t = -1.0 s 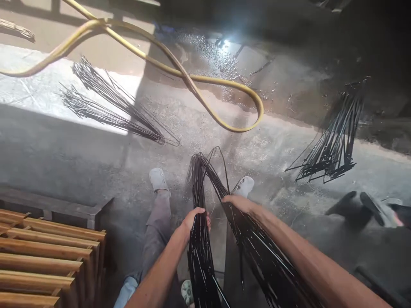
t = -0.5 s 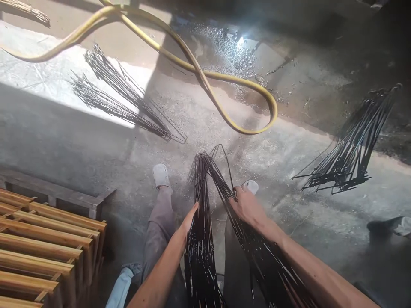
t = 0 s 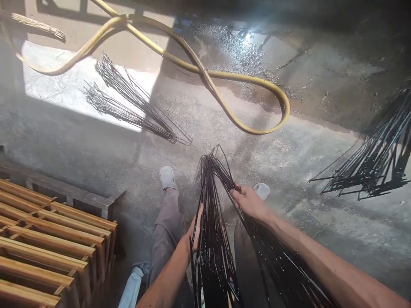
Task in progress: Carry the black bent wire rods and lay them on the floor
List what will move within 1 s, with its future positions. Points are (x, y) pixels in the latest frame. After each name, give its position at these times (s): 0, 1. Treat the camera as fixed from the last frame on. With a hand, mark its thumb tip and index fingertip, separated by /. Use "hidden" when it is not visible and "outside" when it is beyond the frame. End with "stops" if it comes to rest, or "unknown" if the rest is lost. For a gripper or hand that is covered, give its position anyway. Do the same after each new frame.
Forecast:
bundle of black bent wire rods: (212, 229) (218, 223)
right hand: (231, 189)/(234, 201) (249, 200)/(242, 193)

